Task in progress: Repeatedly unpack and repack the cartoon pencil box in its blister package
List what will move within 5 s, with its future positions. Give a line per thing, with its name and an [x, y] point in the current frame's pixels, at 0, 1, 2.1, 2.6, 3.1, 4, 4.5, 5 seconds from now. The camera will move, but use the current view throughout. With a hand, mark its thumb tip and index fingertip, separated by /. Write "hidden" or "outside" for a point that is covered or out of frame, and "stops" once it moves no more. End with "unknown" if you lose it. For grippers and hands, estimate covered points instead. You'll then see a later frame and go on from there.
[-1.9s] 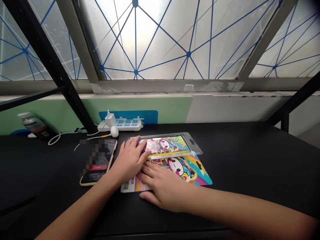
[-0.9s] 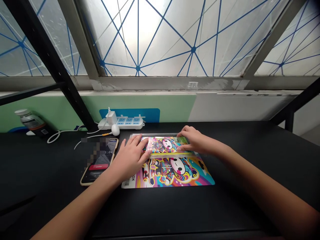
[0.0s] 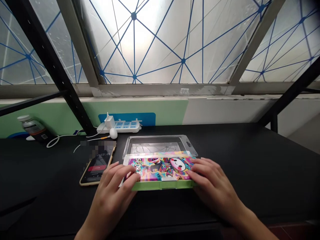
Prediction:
green cartoon pencil box: [163, 173] [176, 186] [168, 178] [165, 178] [162, 174] [164, 177] [167, 175] [166, 175]
left hand: [133, 181]/[141, 177] [140, 196]/[133, 159] [138, 181]/[137, 170] [142, 193]/[132, 159] [139, 186]/[130, 157] [123, 177]/[130, 162] [136, 182]/[134, 162] [128, 185]/[132, 164]
right hand: [195, 179]/[184, 175] [203, 159]/[198, 159] [193, 171]/[194, 160] [186, 169]/[182, 162] [164, 161]/[163, 163] [177, 191]/[170, 185] [204, 199]/[190, 167] [199, 182]/[191, 161]

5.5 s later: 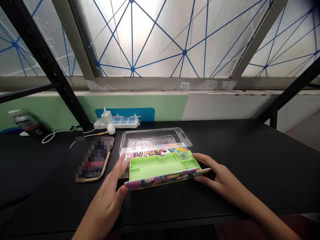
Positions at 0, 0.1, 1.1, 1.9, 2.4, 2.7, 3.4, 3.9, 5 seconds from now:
green cartoon pencil box: [165, 168] [164, 170] [153, 135] [146, 136] [146, 136] [146, 136] [143, 147] [148, 155] [146, 154]
colorful printed backing card: [157, 152] [157, 152] [157, 152] [153, 154] [161, 163] [166, 170] [202, 154] [202, 155] [215, 150]
clear plastic blister tray: [155, 139] [155, 139] [155, 139] [155, 139] [155, 139] [155, 139] [149, 144] [154, 151] [154, 152]
left hand: [128, 181]/[127, 157] [129, 177]/[123, 154] [135, 141]/[132, 129] [153, 155]/[151, 138] [144, 146]/[142, 137] [146, 148]/[143, 134] [147, 146]/[145, 148] [150, 153]/[149, 146] [150, 157]/[149, 147]
right hand: [194, 175]/[191, 155] [194, 174]/[192, 154] [177, 138]/[175, 131] [162, 182]/[154, 167] [163, 171]/[161, 161] [163, 161]/[170, 157] [191, 142]/[201, 147] [183, 145]/[188, 150] [189, 141]/[197, 145]

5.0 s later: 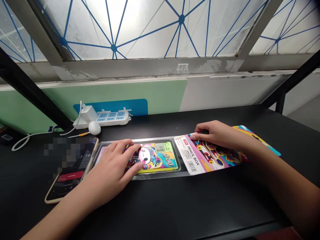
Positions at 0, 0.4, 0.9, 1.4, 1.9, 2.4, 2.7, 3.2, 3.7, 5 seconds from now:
green cartoon pencil box: [137, 159] [148, 162] [152, 164] [141, 164] [121, 165] [128, 162] [126, 163] hidden hidden [144, 146]
colorful printed backing card: [225, 150] [203, 163] [213, 161] [190, 154] [182, 153] [186, 155] [185, 155] [163, 157] [161, 159] [151, 155]
clear plastic blister tray: [144, 159] [146, 165] [154, 166] [131, 169] [118, 169] [125, 165] [122, 165] hidden hidden [147, 141]
left hand: [141, 162]/[140, 148] [151, 166]/[152, 152] [129, 150]/[135, 136] [87, 137]/[117, 128] [89, 129]/[115, 126] [100, 130]/[120, 128] [89, 127]/[115, 125] [112, 134]/[124, 131] [83, 126]/[113, 126] [103, 130]/[107, 129]
right hand: [189, 138]/[199, 140] [175, 143]/[183, 148] [195, 152]/[187, 147] [157, 146]/[163, 145] [168, 151]/[167, 141] [189, 147]/[183, 135] [187, 148]/[181, 136] [169, 149]/[171, 140] [180, 147]/[176, 138] [185, 149]/[189, 149]

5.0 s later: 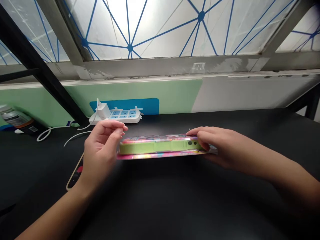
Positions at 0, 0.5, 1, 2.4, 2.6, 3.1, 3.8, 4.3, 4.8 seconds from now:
colorful printed backing card: [165, 155] [167, 166] [168, 131] [165, 150] [165, 150] [189, 149] [210, 147] [255, 142] hidden
clear plastic blister tray: [162, 141] [165, 150] [169, 149] hidden hidden [158, 144] stops
left hand: [122, 127]/[125, 127] [149, 162]/[149, 139] [147, 158]/[154, 134] [158, 167]/[151, 136] [157, 166]/[148, 137] [157, 166]/[147, 136] [154, 161]/[145, 134] [145, 149]/[142, 134] [143, 142]/[139, 129]
right hand: [202, 152]/[206, 153] [189, 161]/[189, 162] [189, 149]/[185, 125] [172, 175]/[162, 146] [179, 180]/[167, 147] [176, 173]/[168, 143] [181, 171]/[172, 138] [228, 148]/[197, 132] outside/[146, 217]

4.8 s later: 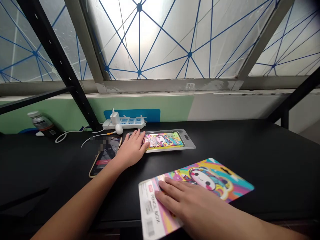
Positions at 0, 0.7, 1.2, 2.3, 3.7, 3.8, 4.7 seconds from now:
green cartoon pencil box: [157, 141] [157, 141] [157, 141] [155, 141] [171, 171] [171, 172] [173, 171]
colorful printed backing card: [193, 192] [168, 160] [161, 156] stops
left hand: [148, 141]/[145, 132] [150, 144]/[146, 135] [146, 143]/[145, 134] [147, 146]/[146, 134] [144, 191]/[140, 163] [143, 188]/[138, 162] [142, 188]/[135, 159]
right hand: [172, 212]/[152, 191] [141, 177]/[138, 166] [134, 171]/[137, 165] [164, 145]/[166, 136] [192, 190]/[191, 166] [193, 188]/[190, 161] [199, 183]/[192, 158]

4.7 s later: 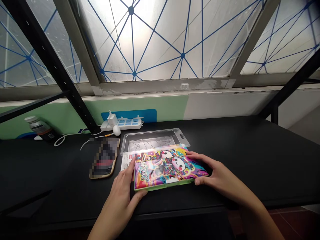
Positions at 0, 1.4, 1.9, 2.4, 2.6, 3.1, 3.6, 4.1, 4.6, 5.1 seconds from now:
green cartoon pencil box: [169, 169] [168, 182] [168, 172] [173, 167] [172, 165] stops
left hand: [140, 186]/[133, 160] [132, 175]/[133, 171] [138, 178]/[134, 187] [146, 165]/[145, 173] [154, 167]/[149, 162] [151, 176]/[139, 150] [146, 169]/[147, 156] [147, 173]/[142, 158] [140, 169]/[141, 155] [140, 172]/[136, 153]
right hand: [192, 179]/[187, 156] [225, 200]/[192, 163] [201, 163]/[193, 160] [199, 153]/[195, 150] [191, 154]/[188, 150] [166, 155]/[168, 154] [169, 150]/[169, 150] [196, 195]/[190, 189] [205, 180]/[195, 148] [200, 172]/[195, 148]

